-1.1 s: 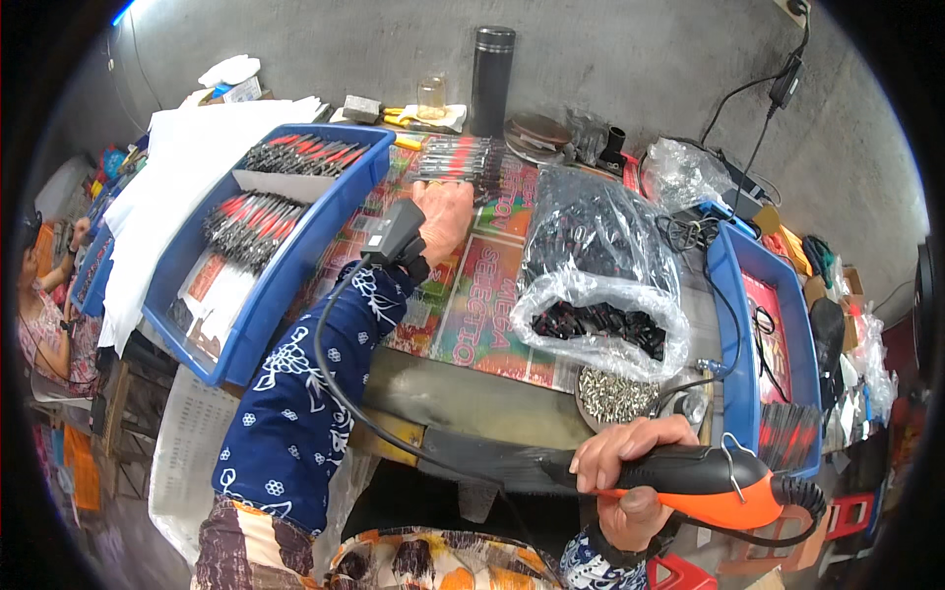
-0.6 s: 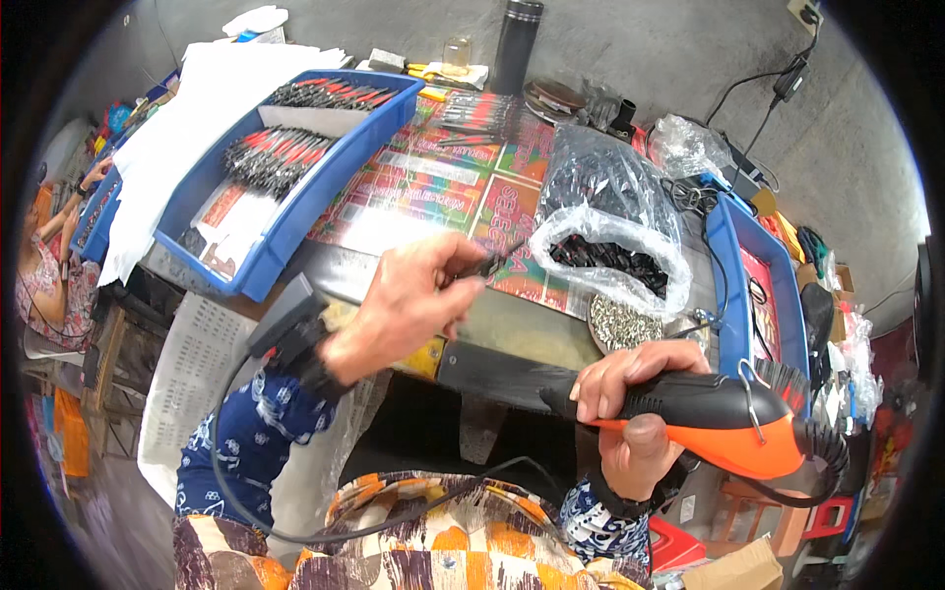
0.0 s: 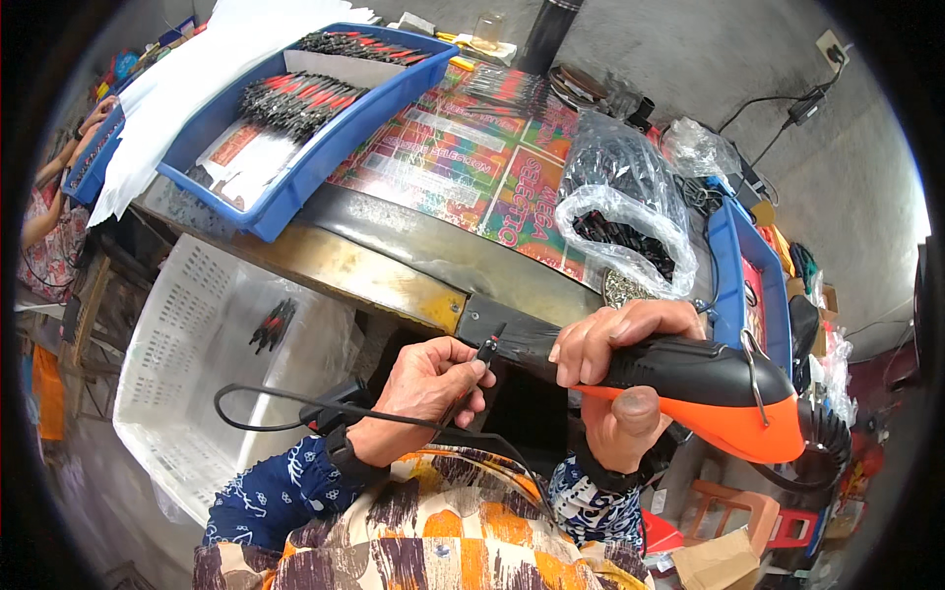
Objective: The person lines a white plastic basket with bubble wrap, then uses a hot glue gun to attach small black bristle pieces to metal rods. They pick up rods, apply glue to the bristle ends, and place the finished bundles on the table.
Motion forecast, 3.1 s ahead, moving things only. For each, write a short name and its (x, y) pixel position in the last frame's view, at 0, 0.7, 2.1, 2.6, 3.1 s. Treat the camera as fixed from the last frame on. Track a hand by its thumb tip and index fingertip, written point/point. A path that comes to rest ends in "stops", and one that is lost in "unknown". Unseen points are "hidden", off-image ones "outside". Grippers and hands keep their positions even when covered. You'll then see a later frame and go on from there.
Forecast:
orange and black electric tool: (694, 389) (661, 361) (643, 335) (646, 343) (635, 334)
right hand: (582, 403)/(634, 323) (611, 380)/(606, 300) (577, 337)/(572, 291) (571, 366)/(570, 290) (570, 361)/(567, 287)

